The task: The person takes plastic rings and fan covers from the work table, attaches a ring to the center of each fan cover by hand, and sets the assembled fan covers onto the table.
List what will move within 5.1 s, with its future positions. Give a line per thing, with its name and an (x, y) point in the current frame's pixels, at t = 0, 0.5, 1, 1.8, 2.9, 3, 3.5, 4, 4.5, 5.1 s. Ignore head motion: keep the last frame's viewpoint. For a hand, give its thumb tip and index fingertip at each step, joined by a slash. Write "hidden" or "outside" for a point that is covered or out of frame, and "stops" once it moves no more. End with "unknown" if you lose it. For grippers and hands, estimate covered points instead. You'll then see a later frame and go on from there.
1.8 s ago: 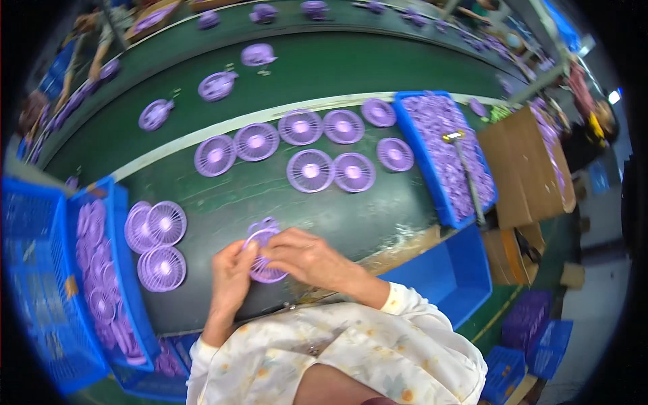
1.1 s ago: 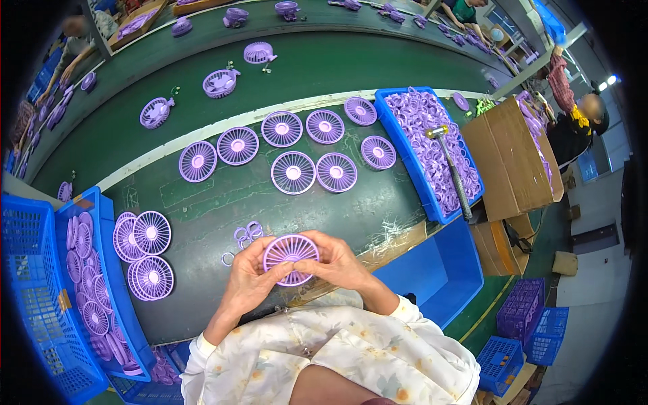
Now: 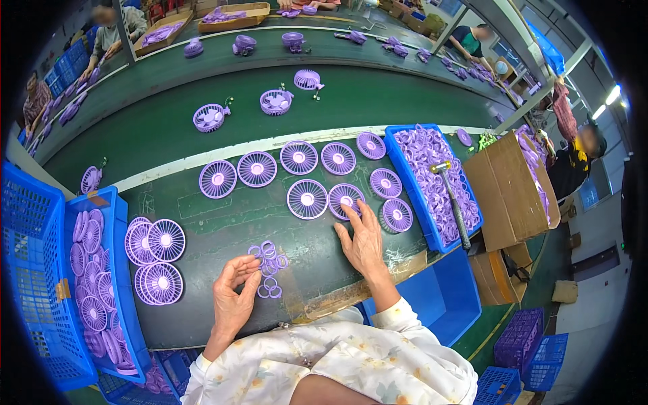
purple fan cover: (166, 240) (166, 240) (166, 240) (166, 240) (187, 251) (193, 252) (197, 254) (229, 264) (234, 262) (243, 265)
small purple plastic ring: hidden hidden hidden hidden (288, 250) (286, 251) (277, 258) (267, 261) (250, 266) (249, 263)
left hand: (259, 274)/(252, 258) (259, 274)/(253, 259) (261, 278)/(255, 262) (217, 267)/(209, 253) (212, 264)/(187, 224) (218, 269)/(192, 229) (217, 269)/(189, 233) (222, 260)/(226, 255) (236, 271)/(231, 254) (252, 274)/(245, 256)
right hand: (338, 227)/(346, 205) (346, 211)/(357, 191) (374, 202)/(386, 187) (288, 275)/(286, 263) (292, 255)/(294, 252) (291, 252)/(292, 251) (278, 257)/(273, 248) (271, 269)/(263, 254) (255, 275)/(250, 256) (256, 270)/(251, 255)

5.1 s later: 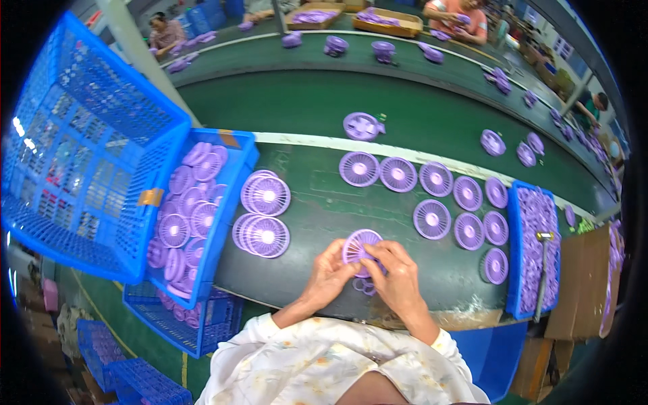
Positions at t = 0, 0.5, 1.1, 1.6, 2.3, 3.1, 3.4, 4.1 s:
purple fan cover: (362, 252) (376, 275) (459, 269) stops
purple fan cover: (268, 195) (268, 195) (268, 195) (268, 195) (307, 212) (360, 252) (364, 250) (364, 261)
small purple plastic ring: (363, 253) (375, 275) hidden hidden hidden hidden hidden hidden
small purple plastic ring: hidden hidden hidden (383, 258) (391, 257) (371, 256) (365, 253) (364, 263)
left hand: (359, 264)/(360, 246) (374, 276)/(373, 267) (366, 269)/(366, 248) (313, 233)/(307, 213) (310, 219)/(305, 207) (347, 249)/(352, 247) (353, 256)/(355, 245) (356, 269)/(357, 256)
right hand: (365, 262)/(369, 247) (373, 281)/(382, 255) (452, 281)/(459, 270) (390, 267)/(388, 259) (393, 267)/(393, 258) (371, 265)/(373, 249) (367, 266)/(371, 250) (366, 271)/(367, 257)

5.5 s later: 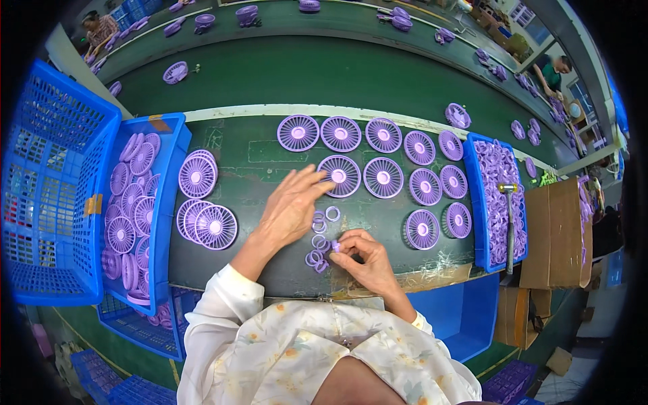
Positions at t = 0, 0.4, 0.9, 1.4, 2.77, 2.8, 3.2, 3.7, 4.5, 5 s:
purple fan cover: (196, 177) (196, 177) (199, 174) (261, 199) (304, 234) (305, 236) (308, 260) (259, 148) (252, 137) (252, 137)
small purple plastic ring: (336, 246) (349, 230) (346, 238) (344, 220) (307, 231) (306, 233) hidden hidden hidden hidden
small purple plastic ring: hidden hidden hidden hidden hidden hidden (317, 217) (319, 216) (332, 221) (328, 239)
left hand: (307, 198)/(326, 180) (218, 184)/(198, 151) (211, 193)/(197, 151) (261, 192)/(256, 187) (298, 229)/(304, 221) (296, 230)/(304, 223) (303, 248)/(310, 243) (257, 158)/(256, 145) (221, 176)/(202, 151) (212, 184)/(198, 163)
right hand: (333, 257)/(337, 251) (352, 233)/(351, 231) (344, 235)/(343, 227) (349, 225)/(343, 209) (312, 241)/(311, 226) (311, 244)/(309, 229) (311, 271)/(308, 255) (329, 227)/(325, 220) (342, 221)/(336, 215) (328, 233)/(320, 221)

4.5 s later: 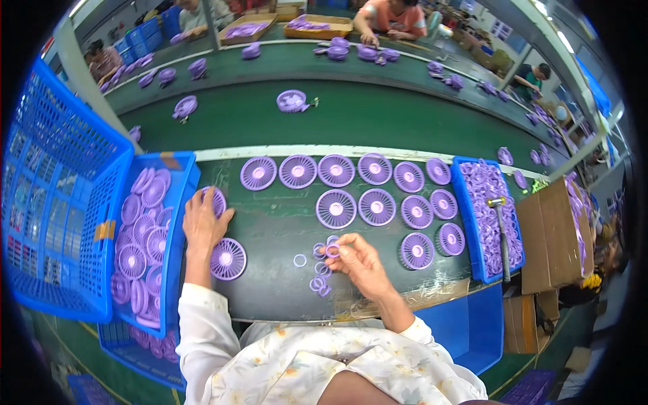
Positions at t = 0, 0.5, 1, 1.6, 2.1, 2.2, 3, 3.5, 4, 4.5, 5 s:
purple fan cover: (210, 202) (211, 215) (291, 250) (298, 249) (308, 254) (308, 254) (282, 230) (288, 214) stops
purple fan cover: hidden hidden (208, 206) (208, 206) (208, 206) (208, 206) (208, 206) (208, 206) (208, 206) (227, 205) (303, 256)
small purple plastic ring: (332, 250) (330, 267) (328, 253) (314, 254) (313, 255) (313, 255) hidden hidden hidden hidden hidden
small purple plastic ring: hidden hidden hidden hidden hidden hidden (332, 243) (332, 258) (347, 254) (338, 263) (335, 260)
left hand: (228, 212)/(210, 188) (221, 219)/(208, 199) (286, 245)/(287, 240) (292, 251)/(294, 244) (305, 261)/(307, 249) (305, 261)/(307, 250) (287, 235)/(280, 226) (283, 237)/(299, 218) (228, 209)/(207, 196) (233, 212)/(216, 186) (291, 253)/(295, 248)
right hand: (342, 250)/(336, 245) (329, 262)/(321, 251) (333, 258)/(327, 244) (317, 263)/(317, 245) (317, 264)/(316, 248) (317, 265)/(316, 249) (351, 259)/(351, 249) (334, 267)/(336, 260) (352, 252)/(351, 250) (339, 262)/(334, 254) (333, 270)/(334, 249)

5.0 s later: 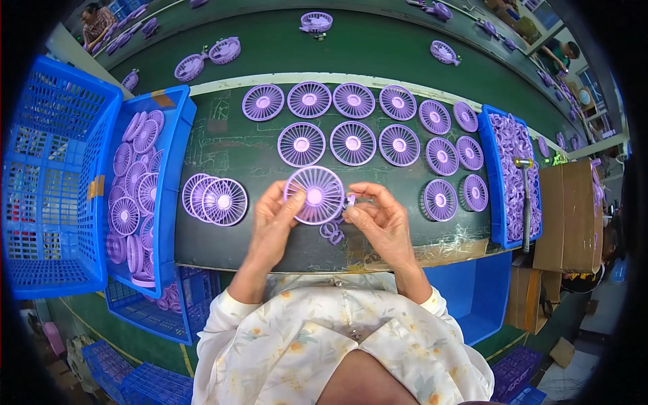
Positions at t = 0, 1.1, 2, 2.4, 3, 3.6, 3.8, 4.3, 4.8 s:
purple fan cover: (314, 195) (323, 206) (350, 216) (394, 189) stops
purple fan cover: (225, 201) (225, 201) (225, 201) (225, 201) (229, 200) (250, 212) (295, 214) (306, 205) (318, 204)
small purple plastic ring: (350, 200) (325, 205) (351, 216) hidden hidden hidden hidden hidden hidden
small purple plastic ring: hidden hidden hidden (348, 202) (354, 206) (342, 220) (347, 217) (328, 211) (318, 205)
left hand: (298, 192)/(303, 186) (312, 203)/(318, 201) (349, 216)/(347, 204) (329, 207)/(319, 181) (244, 216)/(224, 176) (262, 215)/(250, 206) (295, 209)/(290, 205) (292, 198)/(299, 195) (309, 210)/(311, 197)
right hand: (348, 212)/(349, 187) (328, 216)/(328, 198) (349, 228)/(358, 190) (389, 203)/(395, 188) (360, 215)/(360, 206) (343, 217)/(335, 208) (347, 214)/(341, 202) (330, 224)/(327, 201) (324, 218)/(324, 198)

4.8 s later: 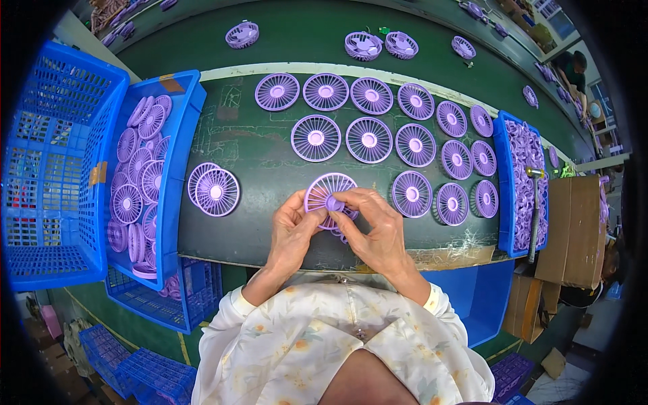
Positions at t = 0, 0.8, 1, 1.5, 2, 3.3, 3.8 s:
purple fan cover: (332, 201) (329, 212) (300, 180) (258, 153) (263, 140) stops
purple fan cover: (217, 191) (217, 191) (217, 191) (217, 191) (217, 191) (275, 199) (308, 204)
small purple plastic ring: hidden (347, 186) (347, 186) (346, 189) (349, 192) (367, 199) (350, 208)
left hand: (321, 207)/(324, 193) (326, 215)/(326, 199) (298, 188)/(292, 172) (262, 163)/(255, 151) (264, 180)/(252, 143) (277, 196)/(264, 196) (293, 193)/(301, 186)
right hand: (337, 216)/(338, 196) (335, 227)/(330, 208) (366, 204)/(366, 187) (350, 199)/(350, 191) (352, 202)/(352, 197) (377, 205)/(369, 183) (356, 215)/(351, 194)

